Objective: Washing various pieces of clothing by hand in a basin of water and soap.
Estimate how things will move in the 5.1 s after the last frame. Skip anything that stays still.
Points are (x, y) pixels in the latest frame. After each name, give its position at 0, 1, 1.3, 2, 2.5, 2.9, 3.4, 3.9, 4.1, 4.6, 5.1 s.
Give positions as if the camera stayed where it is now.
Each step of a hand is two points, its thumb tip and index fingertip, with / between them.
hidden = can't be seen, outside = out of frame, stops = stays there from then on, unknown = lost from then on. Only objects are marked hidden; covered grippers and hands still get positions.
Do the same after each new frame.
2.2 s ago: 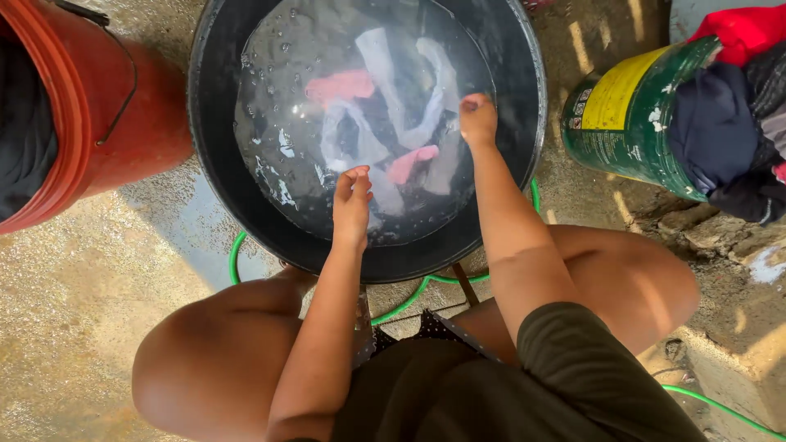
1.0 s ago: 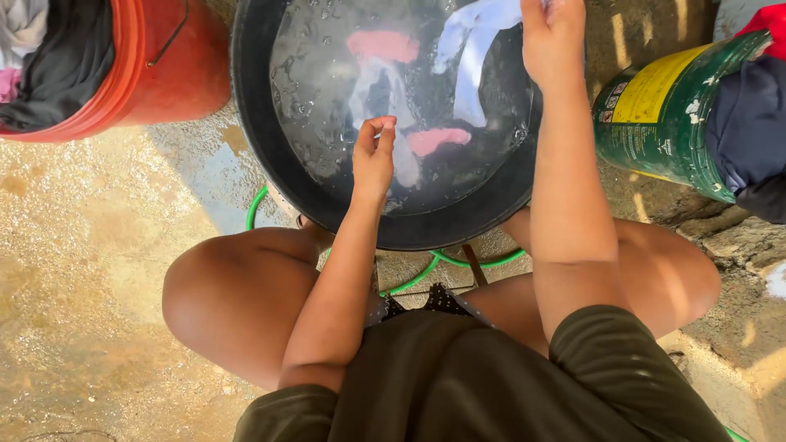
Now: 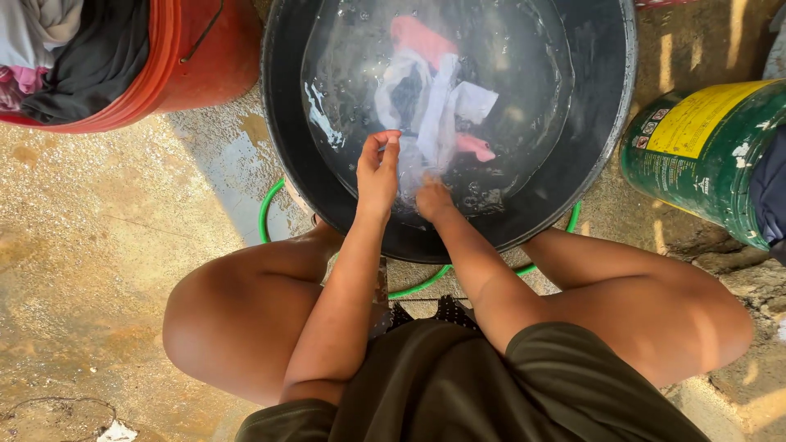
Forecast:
white socks: (442, 110) (441, 57) (441, 68) (444, 170) (385, 140) (390, 135) (396, 126) (391, 122) (402, 126) (396, 132) (453, 139)
pink sock: (421, 38) (421, 38) (421, 38) (421, 38) (421, 38) (421, 38) (425, 41) (428, 153) (449, 190) (448, 197) (447, 204)
small pink sock: (474, 147) (474, 147) (474, 147) (474, 147) (474, 147) (474, 147) (417, 74) (443, 156) hidden hidden hidden
left hand: (395, 139)/(399, 136) (387, 135)/(393, 130) (392, 139)/(397, 135) (454, 198)/(429, 103) (407, 147)/(380, 122) (407, 137)/(390, 111) (413, 127)/(396, 111) (442, 137)/(451, 98) (440, 160)/(443, 104) (399, 162)/(376, 149) (467, 148)/(461, 124)
right hand: (419, 192)/(417, 186) (395, 125)/(400, 114) (393, 142)/(399, 134) (446, 175)/(444, 125) (435, 138)/(441, 129) (426, 124)/(425, 119) (431, 70)/(430, 61) (439, 97)/(439, 77) (482, 114)/(485, 97) (441, 147)/(422, 152) (468, 122)/(449, 118)

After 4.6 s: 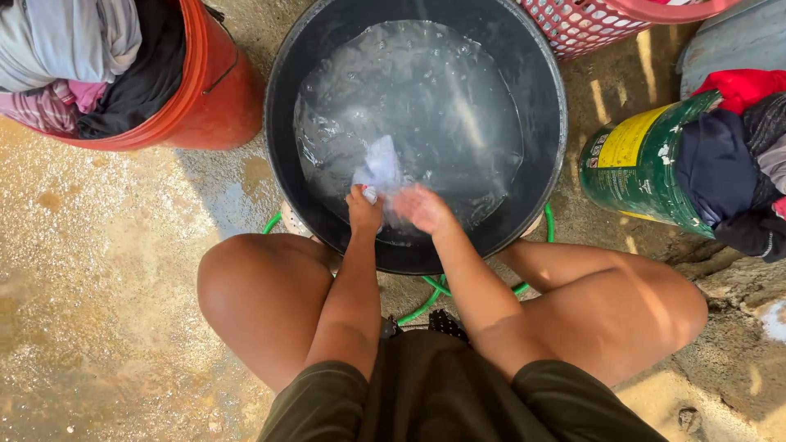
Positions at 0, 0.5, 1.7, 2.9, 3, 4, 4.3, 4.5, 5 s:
white socks: (377, 172) (428, 157) (424, 126) (428, 121) (429, 121) outside stops
pink sock: (420, 145) (421, 150) (431, 196) hidden hidden hidden hidden hidden hidden
left hand: (383, 197)/(361, 187) (436, 151)/(429, 133) (405, 118)/(411, 108) (463, 128)/(451, 122) (459, 102)/(444, 97) (389, 92)/(415, 107) (381, 106)/(385, 107) (383, 173)/(371, 162) (391, 186)/(383, 177)
right hand: (419, 183)/(402, 190) (438, 150)/(421, 149) (443, 121)/(441, 100) (370, 201)/(362, 197) (375, 199)/(369, 191) outside (475, 71)/(470, 69) (403, 134)/(406, 136) (367, 163)/(363, 159)

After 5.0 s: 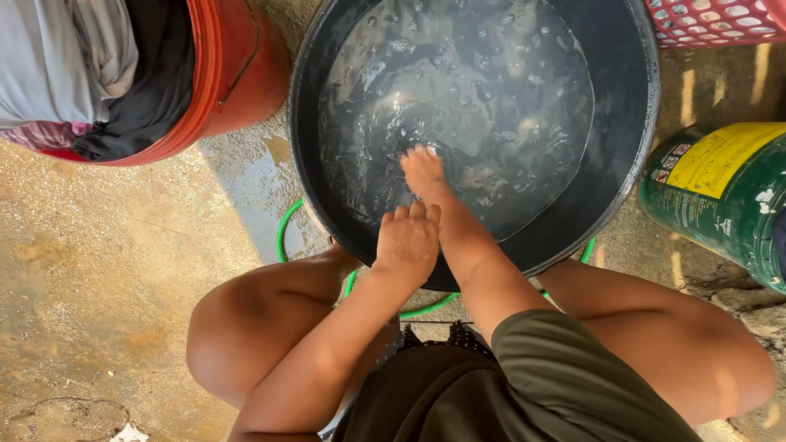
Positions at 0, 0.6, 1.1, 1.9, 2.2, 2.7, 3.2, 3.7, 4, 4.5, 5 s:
black sock: hidden (466, 162) (502, 185) (495, 167) outside outside outside outside outside hidden hidden
left hand: (434, 231)/(426, 220) (459, 200)/(456, 165) (494, 218)/(479, 198) (467, 184)/(458, 176) (453, 180)/(446, 174) (503, 168)/(470, 114) (497, 146)/(474, 68) (372, 274)/(339, 194) outside/(374, 310) (412, 385)/(400, 268) (472, 291)/(461, 235)
right hand: (407, 165)/(404, 158) (487, 173)/(482, 162) (505, 203)/(513, 158) (533, 160)/(498, 176) outside/(763, 23) (633, 41)/(609, 30) (546, 72)/(533, 73) outside/(783, 125) outside/(778, 395) outside (474, 321)/(486, 355)

